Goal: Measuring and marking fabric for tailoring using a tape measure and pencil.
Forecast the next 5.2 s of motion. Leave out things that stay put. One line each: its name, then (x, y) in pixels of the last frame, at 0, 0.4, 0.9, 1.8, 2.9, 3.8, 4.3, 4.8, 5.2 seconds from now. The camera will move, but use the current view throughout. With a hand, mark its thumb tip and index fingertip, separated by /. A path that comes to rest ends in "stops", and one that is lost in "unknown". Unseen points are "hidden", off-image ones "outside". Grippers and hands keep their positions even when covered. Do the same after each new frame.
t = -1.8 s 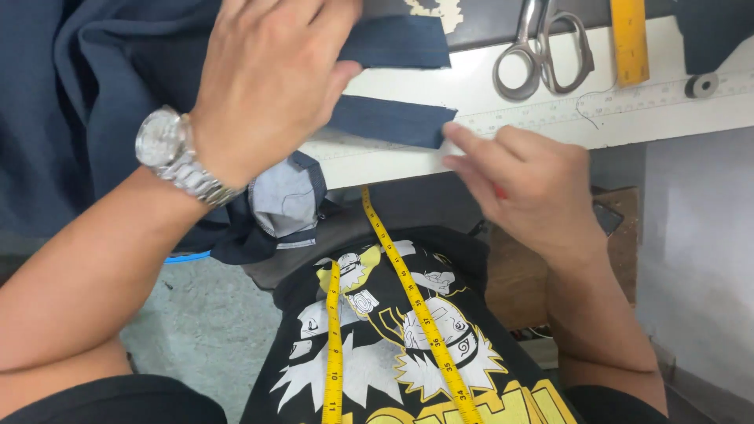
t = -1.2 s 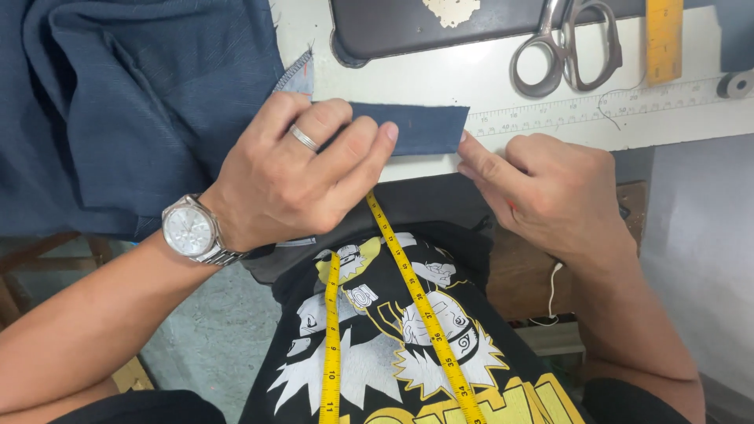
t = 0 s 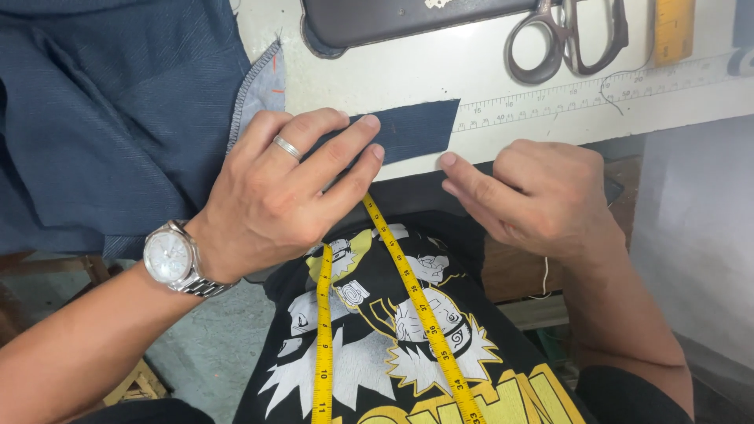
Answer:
navy fabric strip: (365, 133) (370, 133) (374, 139) (361, 140) (365, 137) (349, 135) (354, 137) (345, 141) (338, 138)
orange tailor's chalk: hidden (501, 212) (505, 204) (507, 199) (534, 145) (492, 127) (494, 147) (471, 138) (456, 131)
left hand: (362, 155)/(369, 154) (368, 155)/(373, 155) (372, 164)/(379, 164) (370, 173)/(375, 167) (365, 172)/(385, 160) (365, 179)/(375, 160) (365, 171)/(377, 160) (367, 176)/(375, 166) (359, 145)/(375, 157)
right hand: (453, 172)/(444, 161) (450, 156)/(443, 141) (452, 145)/(452, 131) (451, 143)/(454, 132) (516, 143)/(507, 117) (441, 126)/(451, 130) (451, 139)/(457, 118) (422, 144)/(440, 110) (429, 127)/(421, 110)

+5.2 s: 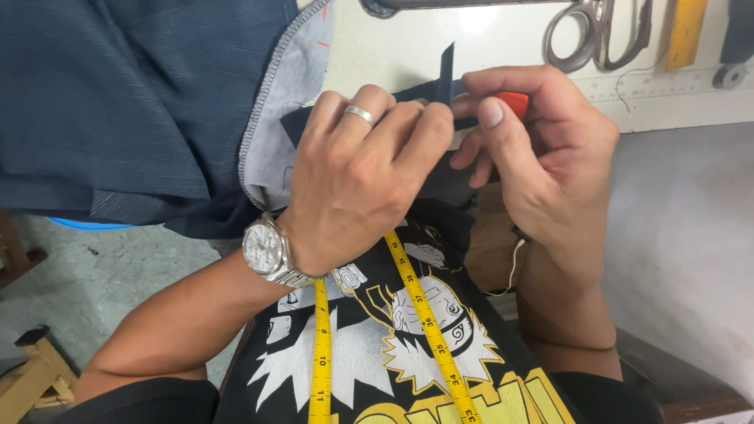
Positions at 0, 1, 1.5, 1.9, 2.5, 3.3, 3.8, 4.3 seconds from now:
navy fabric strip: (395, 100) (400, 102) (402, 98) (399, 100) (409, 105) (413, 122) (406, 124) (394, 122)
orange tailor's chalk: (511, 106) (448, 117) (449, 113) (447, 113) (595, 65) (487, 123) (443, 130) (444, 133)
left hand: (420, 108)/(428, 125) (430, 119)/(417, 98) (420, 117)/(419, 99) (416, 115)/(418, 99) (424, 120)/(423, 111) (407, 131)/(415, 119) (405, 134)/(411, 120) (407, 128)/(417, 122)
right hand: (487, 99)/(474, 84) (462, 112)/(457, 103) (466, 104)/(453, 102) (467, 104)/(448, 107) (624, 59)/(618, 47) (507, 121)/(502, 108) (457, 120)/(449, 125) (465, 124)/(451, 129)

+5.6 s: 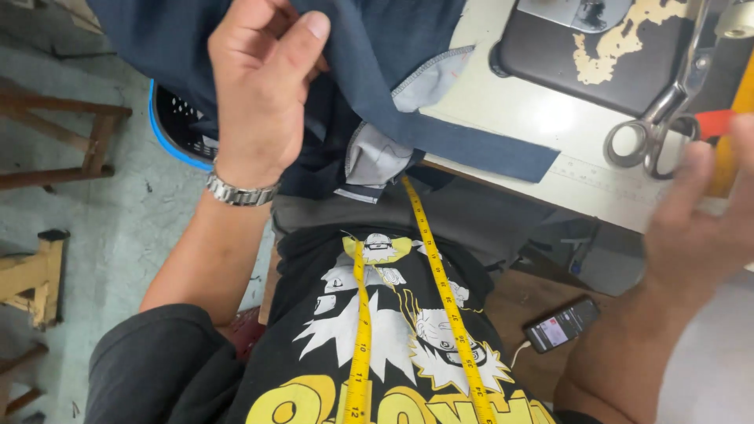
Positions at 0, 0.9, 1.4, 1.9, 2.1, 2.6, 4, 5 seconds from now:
navy fabric strip: (395, 118) (359, 56) (395, 89) (399, 112) (401, 108) (409, 115) stops
orange tailor's chalk: (713, 124) (722, 119) (722, 119) outside (594, 277) (458, 292) (589, 207) (581, 170)
yellow ruler: (742, 100) (742, 100) (733, 146) (736, 198) (637, 209) (505, 200) (507, 218) (502, 204)
left hand: (321, 20)/(313, 15) outside (483, 215)/(510, 159) (504, 230)/(530, 168) (516, 188)/(528, 151) (500, 194)/(517, 154) (508, 203)/(525, 154) (510, 205)/(527, 151)
right hand: (709, 143)/(736, 124) (495, 200)/(496, 195) (753, 111)/outside outside (564, 285)/(591, 273) (443, 298)/(438, 289) (600, 208)/(584, 207) (571, 183)/(576, 175)

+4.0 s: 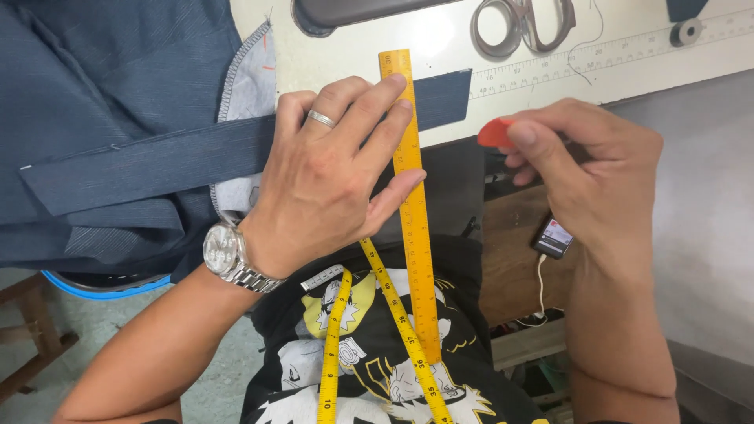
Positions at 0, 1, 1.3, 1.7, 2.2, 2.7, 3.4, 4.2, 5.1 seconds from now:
navy fabric strip: (247, 146) (247, 146) (242, 146) (246, 144) (244, 145) (229, 146) (312, 100) (208, 72) (312, 97)
orange tailor's chalk: (497, 133) (464, 96) (457, 87) (441, 84) (421, 80) (470, 122) (474, 162) (461, 216) (542, 149)
yellow ruler: (411, 206) (393, 192) (387, 192) (386, 191) (383, 191) (383, 203) (513, 41) (483, 141) (573, 71)
left hand: (421, 169)/(403, 109) (424, 170)/(403, 103) (424, 169)/(403, 104) (425, 171)/(405, 104) (425, 172)/(402, 116) (418, 168)/(393, 108) (405, 131)/(415, 112) (134, 94)/(124, 117) (303, 137)/(293, 103)
right hand: (515, 119)/(500, 125) (471, 108)/(472, 96) (475, 97)/(471, 89) (459, 99)/(468, 102) (441, 79)/(448, 79) (496, 118)/(501, 114) (501, 155)/(503, 156) (478, 223)/(473, 205) (552, 143)/(559, 139)

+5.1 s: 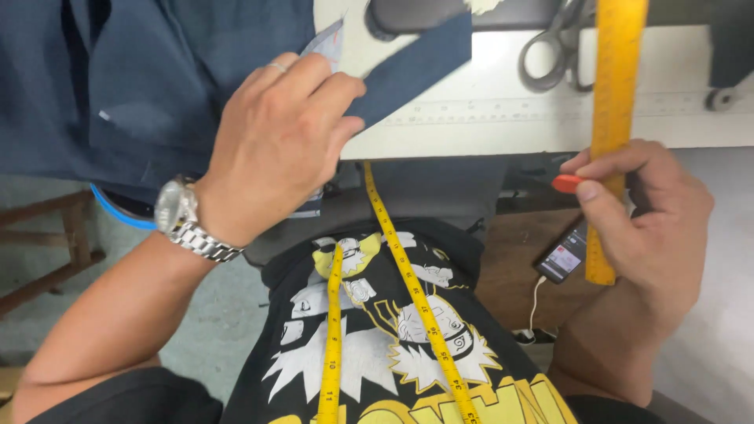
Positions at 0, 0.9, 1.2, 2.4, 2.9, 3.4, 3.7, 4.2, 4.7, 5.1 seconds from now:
navy fabric strip: (371, 94) (354, 91) (370, 68) (289, 10) (289, 10) (330, 28) (328, 28) (330, 30) (329, 38) (329, 38)
orange tailor's chalk: (568, 184) (449, 248) (402, 226) (341, 158) (318, 146) (391, 130) (389, 139) (385, 147) stops
yellow ruler: (611, 124) (463, 174) (413, 142) (355, 82) (335, 93) (349, 98) (349, 115) stops
left hand: (355, 128)/(355, 97) (332, 139)/(322, 158) (390, 112)/(367, 66) unknown
right hand: (580, 179)/(587, 177) (459, 244)/(455, 241) (411, 226)/(408, 219) (351, 158)/(350, 151) (331, 148)/(336, 147) (406, 132)/(410, 124) (404, 145)/(409, 134) (398, 154)/(404, 143) (399, 151)/(404, 143) (401, 150)/(410, 142)

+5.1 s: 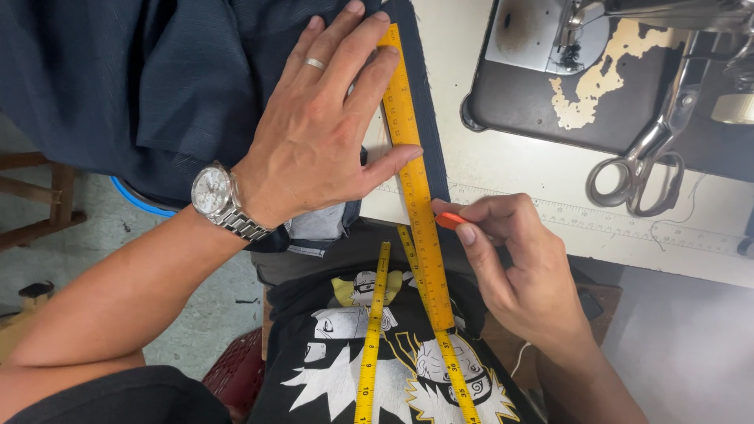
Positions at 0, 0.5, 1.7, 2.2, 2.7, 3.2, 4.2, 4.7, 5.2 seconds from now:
orange tailor's chalk: (451, 220) (453, 37) (462, 57) (467, 66) (455, 65) (440, 18) (421, 38) (434, 62) (456, 84)
right hand: (464, 228)/(471, 220) (469, 37)/(464, 34) (453, 77)/(468, 31) (467, 69)/(452, 42) (454, 30)/(461, 72) (446, 8)/(442, 21) (435, 23)/(436, 46) (434, 65)/(430, 70) (474, 68)/(462, 80)

